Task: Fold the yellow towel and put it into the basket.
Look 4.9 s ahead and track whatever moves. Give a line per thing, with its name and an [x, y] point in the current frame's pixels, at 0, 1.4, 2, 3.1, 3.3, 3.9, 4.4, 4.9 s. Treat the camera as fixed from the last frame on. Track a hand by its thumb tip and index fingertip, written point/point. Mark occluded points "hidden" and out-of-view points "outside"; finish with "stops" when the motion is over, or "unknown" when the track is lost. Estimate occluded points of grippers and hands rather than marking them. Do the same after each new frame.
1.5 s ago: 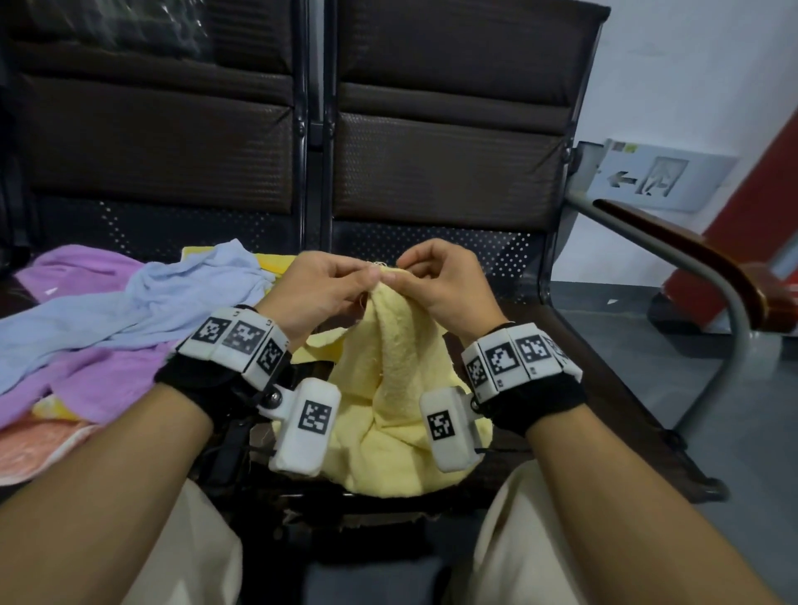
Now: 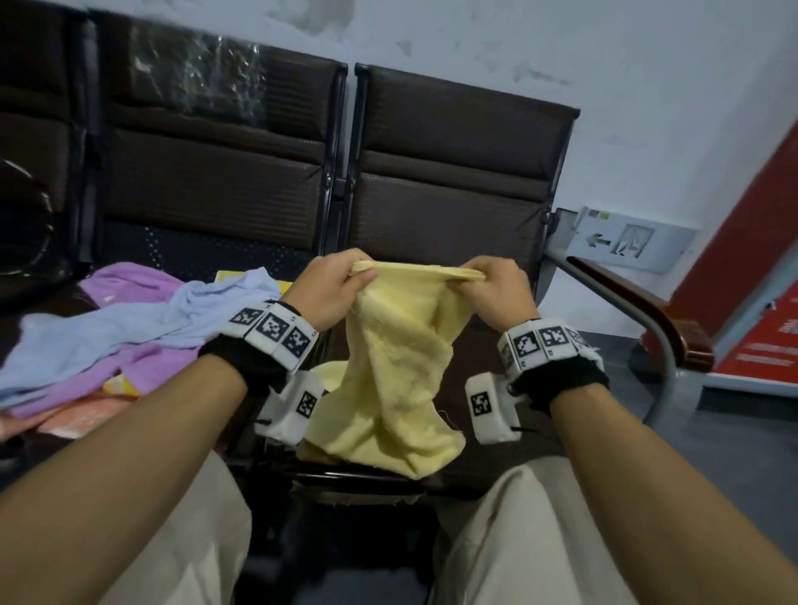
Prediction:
pale yellow towel: [393, 368] [427, 454] [413, 413] [422, 415] [417, 405] [406, 408] [417, 338] [636, 369]
left hand: [375, 266]/[376, 270] [395, 407]/[392, 418] [395, 347]/[387, 357] [390, 414]/[391, 410] [384, 386]/[386, 388] [386, 379]/[380, 392] [421, 364]/[434, 321] [595, 348]/[608, 342]
right hand: [452, 278]/[449, 278] [466, 396]/[467, 401] [453, 366]/[464, 370] [446, 424]/[439, 416] [447, 402]/[445, 388] [429, 385]/[451, 391] [432, 324]/[434, 290] [666, 331]/[678, 312]

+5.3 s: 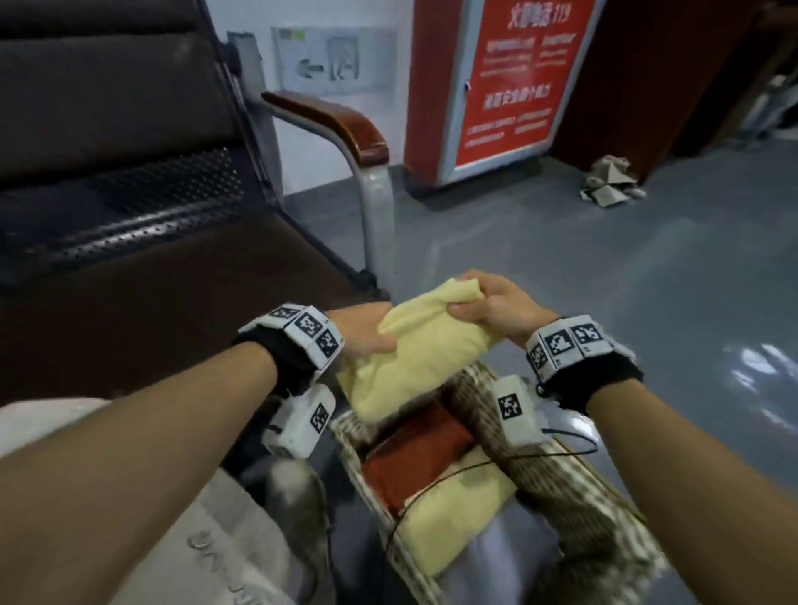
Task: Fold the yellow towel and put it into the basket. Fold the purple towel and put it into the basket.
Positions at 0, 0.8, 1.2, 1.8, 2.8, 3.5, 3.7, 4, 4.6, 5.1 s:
pale yellow towel: [418, 349] [408, 445] [408, 445] hidden hidden hidden hidden hidden hidden hidden
left hand: [396, 345]/[394, 328] [361, 379]/[369, 379] [144, 248]/[158, 248] outside outside outside outside outside outside outside
right hand: [449, 314]/[448, 298] [434, 377]/[423, 374] [240, 260]/[232, 260] outside outside outside outside outside outside outside

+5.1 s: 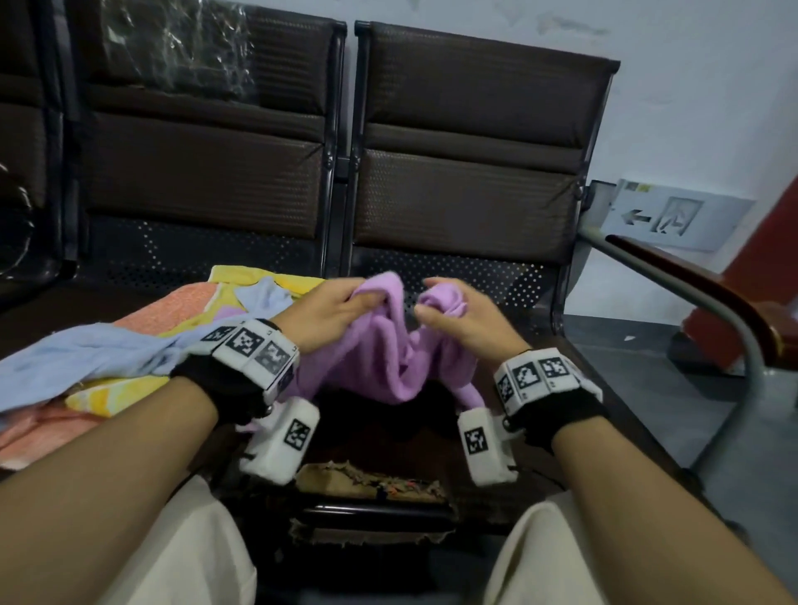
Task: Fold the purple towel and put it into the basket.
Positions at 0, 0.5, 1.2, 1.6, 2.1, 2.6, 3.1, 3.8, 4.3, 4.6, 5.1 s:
purple towel: [389, 349] [402, 365] [388, 367] [373, 366] [368, 372] [375, 380] [400, 365] [389, 371] [396, 368] [412, 358] [401, 364]
left hand: [382, 290]/[383, 308] [373, 334]/[364, 348] [392, 305]/[386, 314] [356, 296]/[359, 294] [369, 314]/[372, 321] [373, 335]/[392, 330] [370, 342]/[344, 360] [379, 298]/[385, 299] [404, 318]/[402, 323] [397, 348]/[378, 361] [390, 277]/[372, 302]
right hand: [415, 314]/[420, 298] [438, 307]/[445, 308] [409, 340]/[427, 352] [419, 387]/[447, 391] [444, 427]/[448, 408] [398, 361]/[396, 366] [459, 282]/[474, 270] [438, 342]/[442, 346] [424, 302]/[416, 325] [495, 264]/[474, 286] [460, 295]/[458, 294]

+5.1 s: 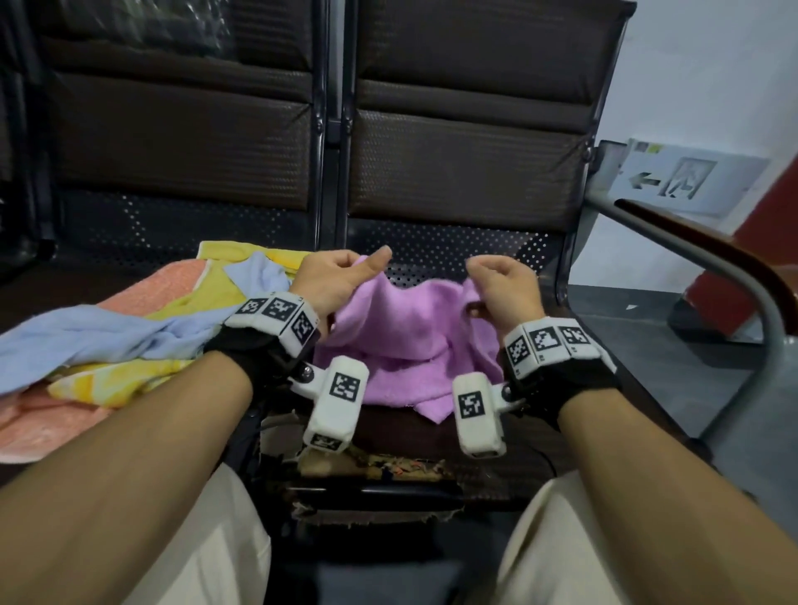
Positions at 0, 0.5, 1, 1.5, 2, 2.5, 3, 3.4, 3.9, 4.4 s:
purple towel: [405, 343] [402, 351] [400, 351] [403, 357] [364, 357] [348, 370] [358, 382] [369, 379] [374, 362] [376, 363]
left hand: [390, 248]/[371, 276] [371, 271]/[373, 262] [392, 274]/[395, 280] [392, 289]/[406, 286] [279, 261]/[298, 270] [231, 279]/[261, 284] [274, 284]/[295, 309] [301, 288]/[311, 309] [249, 280]/[256, 285] [255, 268]/[280, 273]
right hand: [465, 266]/[463, 266] [412, 318]/[412, 316] [398, 287]/[402, 292] [401, 290]/[424, 302] [434, 380]/[478, 369] [490, 409]/[485, 399] [430, 360]/[425, 366] [449, 360]/[449, 366] [509, 346]/[478, 348] [494, 348]/[515, 359]

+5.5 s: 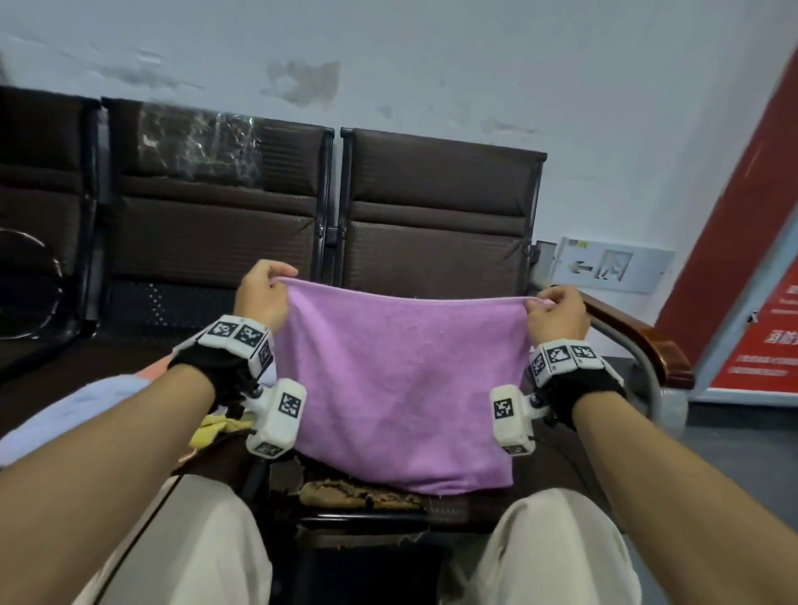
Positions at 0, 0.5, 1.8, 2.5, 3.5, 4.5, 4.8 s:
purple towel: [401, 387] [390, 403] [380, 421] [386, 420] [377, 428] [388, 334] [406, 298]
left hand: [275, 287]/[292, 274] [289, 318]/[298, 310] [367, 344]/[369, 339] [377, 348]/[384, 349] [348, 367]/[346, 359] [345, 214]/[348, 218] [357, 231]/[366, 232]
right hand: [534, 302]/[538, 297] [506, 332]/[497, 326] [383, 340]/[388, 340] [372, 361]/[388, 347] [412, 376]/[413, 375] [445, 223]/[452, 240] [458, 249]/[454, 248]

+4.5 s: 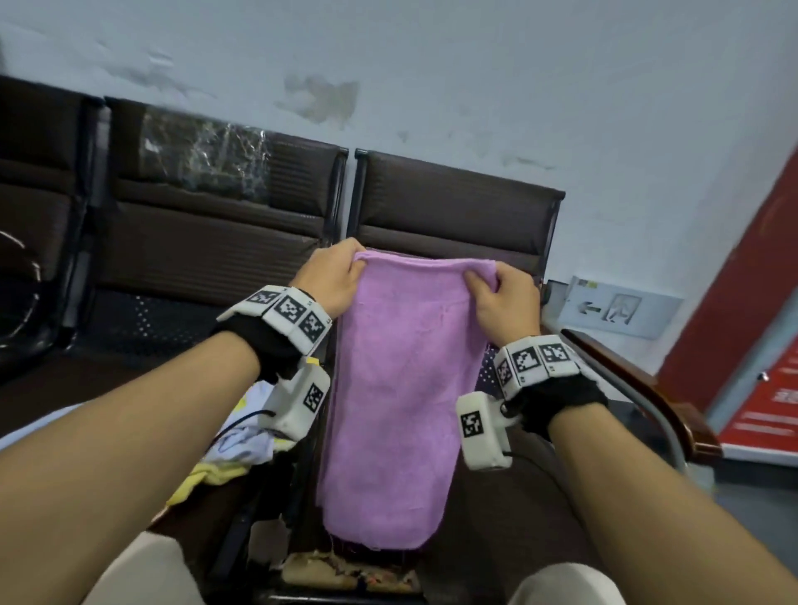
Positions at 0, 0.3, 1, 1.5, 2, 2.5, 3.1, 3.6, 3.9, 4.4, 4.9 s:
purple towel: [399, 393] [425, 356] [406, 528] [401, 501] [397, 497] [399, 484] [395, 481] [444, 447] [594, 517] outside outside
left hand: [362, 255]/[363, 258] [374, 275]/[383, 277] [365, 471]/[370, 466] [364, 467]/[354, 427] [372, 543]/[372, 512] [359, 461]/[364, 456] [355, 469]/[361, 459] [445, 443]/[457, 394] [517, 462]/[521, 452] outside outside
right hand: [471, 272]/[478, 294] [484, 304]/[480, 303] [454, 480]/[454, 491] [430, 475]/[428, 466] [438, 518]/[425, 511] [436, 486]/[429, 469] [424, 467]/[440, 473] [455, 403]/[457, 369] [613, 423]/[615, 397] outside outside

